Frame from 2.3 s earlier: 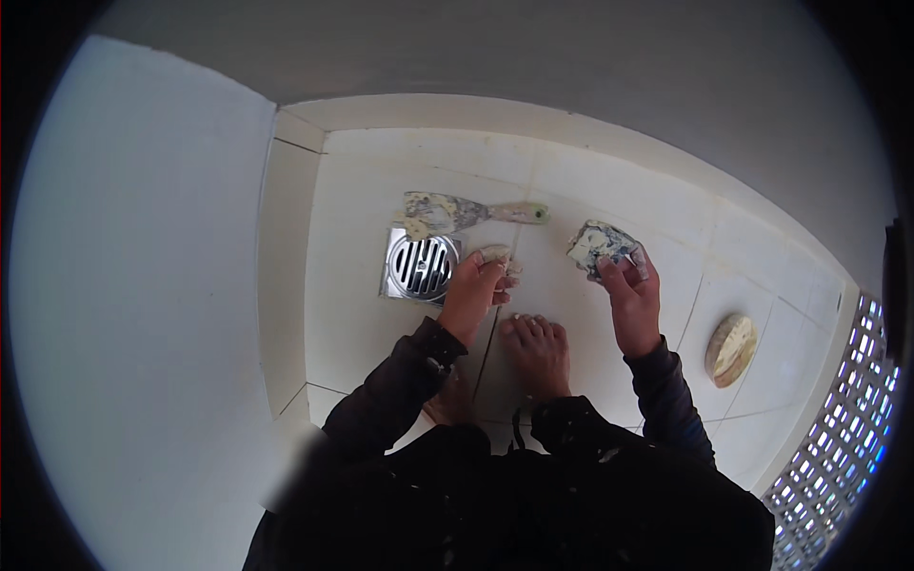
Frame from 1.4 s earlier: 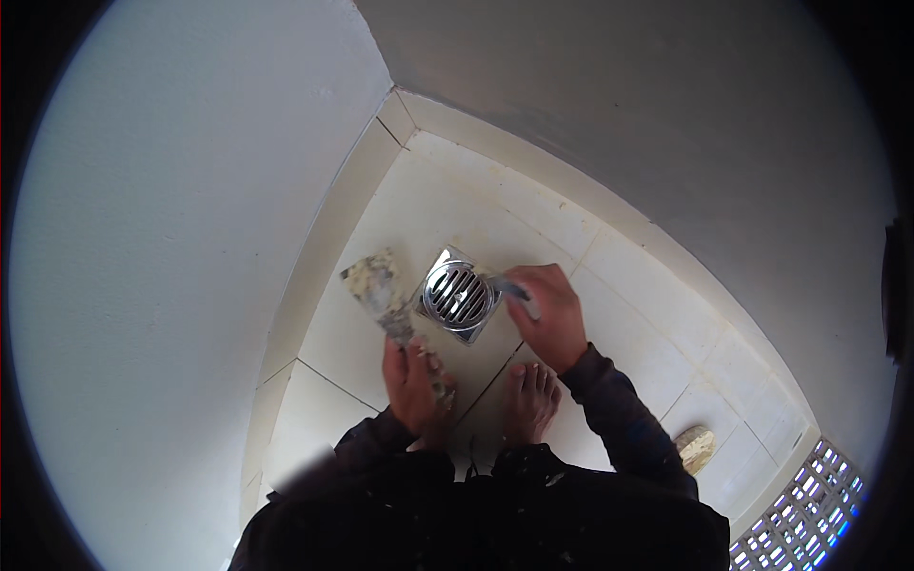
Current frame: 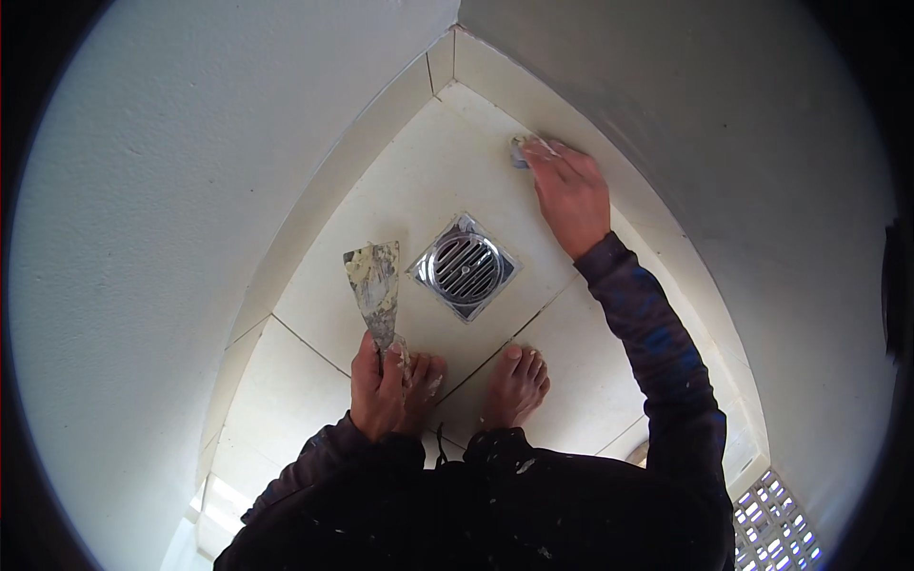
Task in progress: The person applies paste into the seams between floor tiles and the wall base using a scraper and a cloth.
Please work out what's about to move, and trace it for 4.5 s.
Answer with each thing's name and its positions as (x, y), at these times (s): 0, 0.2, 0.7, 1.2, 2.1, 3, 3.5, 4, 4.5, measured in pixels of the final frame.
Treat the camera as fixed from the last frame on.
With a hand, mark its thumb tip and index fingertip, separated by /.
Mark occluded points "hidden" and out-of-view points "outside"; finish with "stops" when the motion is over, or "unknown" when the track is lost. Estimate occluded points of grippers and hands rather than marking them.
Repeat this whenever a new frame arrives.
putty knife with green-tipped handle: (380, 314) (379, 317) (380, 317) (385, 315) (409, 294) (403, 290) (428, 325) (357, 282) (360, 282)
small flat scraper blade: (528, 151) (536, 181) (543, 178) (506, 148) (476, 288) (533, 286) (466, 283) (465, 304) (451, 289)
small paste-stained cloth: (403, 363) (401, 365) (402, 365) (402, 367) (409, 359) hidden hidden hidden (394, 280)
left hand: (394, 350)/(401, 327) (391, 351)/(399, 328) (394, 352)/(401, 329) (394, 349)/(403, 327) (403, 337)/(419, 329) (364, 332)/(379, 297) (385, 375)/(395, 338) (349, 320)/(333, 297) (408, 311)/(396, 281)
right hand: (550, 175)/(541, 154) (556, 205)/(538, 186) (570, 201)/(551, 179) (527, 169)/(509, 146) (487, 306)/(489, 283) (546, 299)/(544, 266) (478, 300)/(474, 259) (485, 307)/(470, 279) (466, 305)/(469, 271)

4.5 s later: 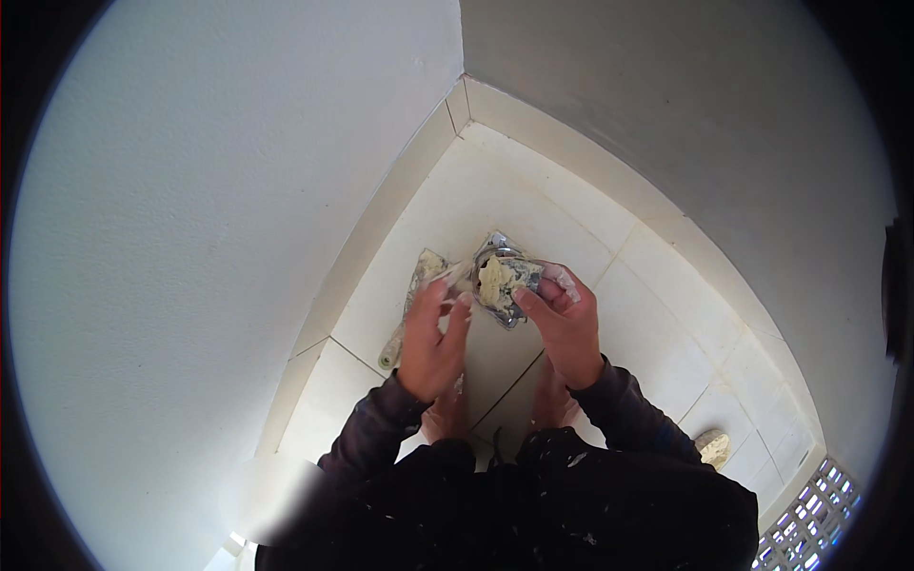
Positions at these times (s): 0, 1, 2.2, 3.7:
small flat scraper blade: (508, 283) (480, 140) (466, 163) (452, 156)
small paste-stained cloth: (458, 281) (429, 310) (405, 315) (414, 318)
left hand: (472, 306)/(460, 282) (436, 316)/(430, 310) (412, 322)/(409, 320) (418, 326)/(418, 323)
right hand: (522, 293)/(522, 267) (474, 144)/(479, 139) (464, 173)/(470, 159) (450, 163)/(458, 151)

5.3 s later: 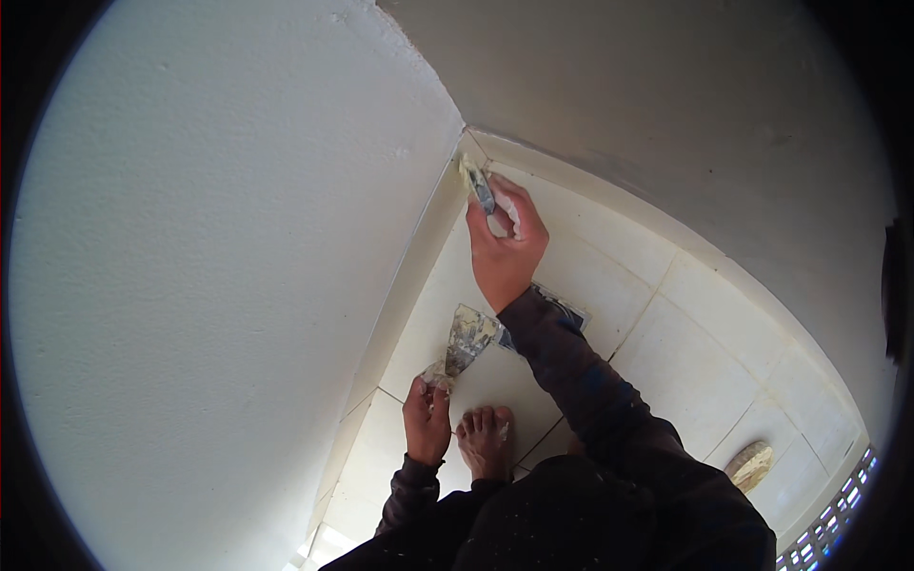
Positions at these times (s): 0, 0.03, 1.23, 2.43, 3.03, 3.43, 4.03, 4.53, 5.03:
small flat scraper blade: (478, 184) (478, 178) (503, 303) (598, 296) stops
small paste-stained cloth: (437, 377) (437, 377) (452, 328) (471, 357) (462, 361) (464, 363) (491, 193) (490, 167) (549, 189)
left hand: (442, 386)/(442, 384) (442, 386)/(442, 385) (481, 348)/(476, 324) (451, 355)/(466, 343) (446, 362)/(461, 356) (449, 364)/(460, 358) (485, 206)/(492, 204) (521, 182)/(493, 168) (629, 243)/(602, 218)
right hand: (467, 214)/(479, 186) (469, 207)/(482, 178) (508, 323)/(512, 315) (606, 307)/(610, 277) (497, 213)/(488, 176) (501, 215)/(488, 185) (591, 402)/(581, 395) (591, 415)/(581, 410) (595, 408)/(584, 404)

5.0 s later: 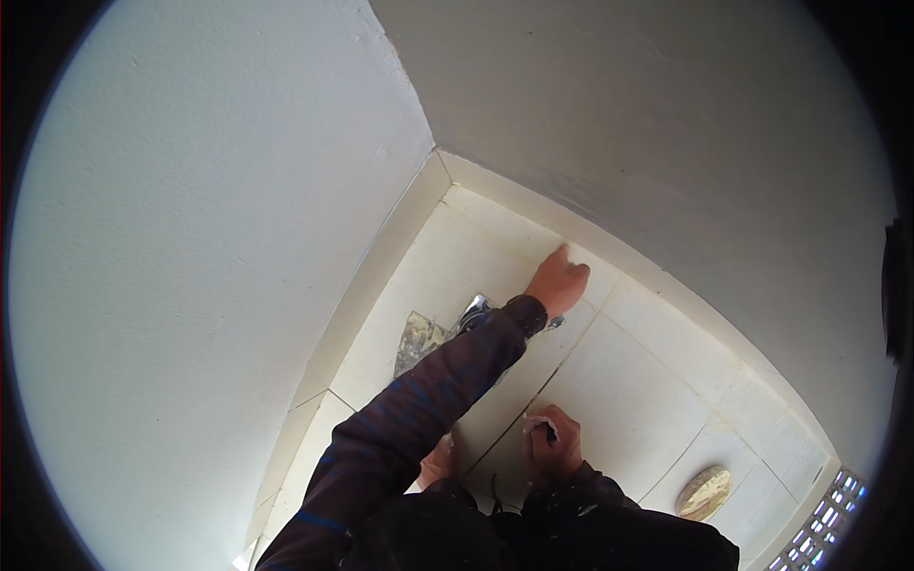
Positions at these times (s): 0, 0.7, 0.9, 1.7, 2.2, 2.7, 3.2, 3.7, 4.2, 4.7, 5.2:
small flat scraper blade: (554, 323) (554, 323) (554, 323) (554, 323) (554, 323) (554, 323) (554, 323) (552, 321) (530, 329) (575, 337) (588, 357)
small paste-stained cloth: (505, 218) (577, 254) (613, 276) (469, 220) (461, 211) (479, 190) (472, 323) (515, 338) (503, 343) (468, 269) (466, 197)
left hand: (575, 267)/(553, 248) (615, 288)/(582, 259) (626, 313)/(606, 277) (471, 212)/(470, 215) (452, 209)/(454, 210) (469, 183)/(460, 188) (475, 335)/(486, 311) (519, 360)/(524, 339) (503, 355)/(507, 333) (465, 279)/(475, 259) (471, 194)/(464, 195)
right hand: (540, 424)/(530, 419) (538, 427)/(528, 422) (538, 424)/(530, 419) (540, 422)/(530, 420) (545, 422)/(537, 419) (544, 420)/(535, 418) (566, 343)/(582, 303) (547, 340)/(556, 315) (542, 351)/(535, 337) (572, 350)/(577, 335) (582, 365)/(590, 352)

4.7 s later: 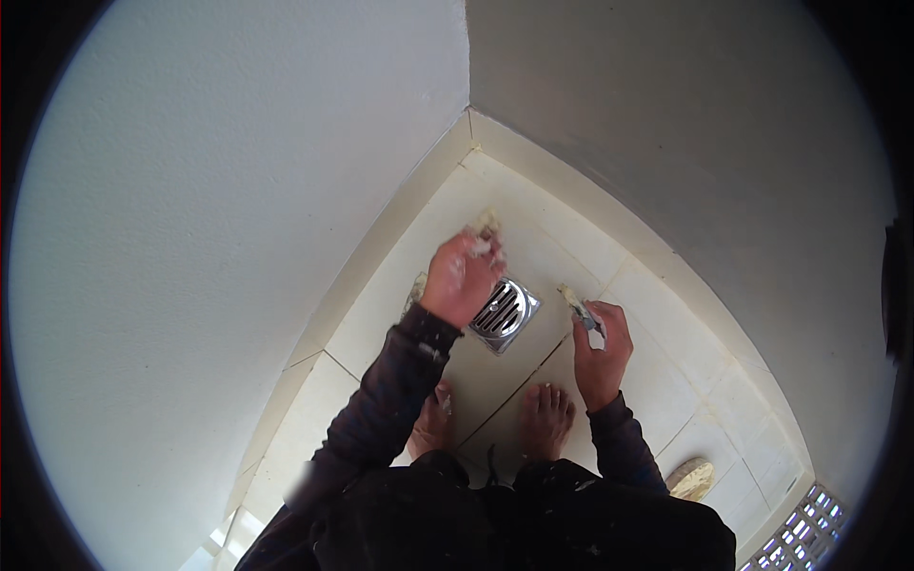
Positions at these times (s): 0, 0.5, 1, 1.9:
small flat scraper blade: (581, 311) (592, 329) (587, 332) hidden
small paste-stained cloth: (486, 231) (486, 163) (488, 155) (484, 173)
left hand: (482, 241)/(493, 223) (492, 161)/(484, 161) (492, 154)/(480, 154) (501, 185)/(495, 178)
right hand: (579, 323)/(586, 308) (588, 339)/(597, 327) (584, 346)/(595, 329) unknown

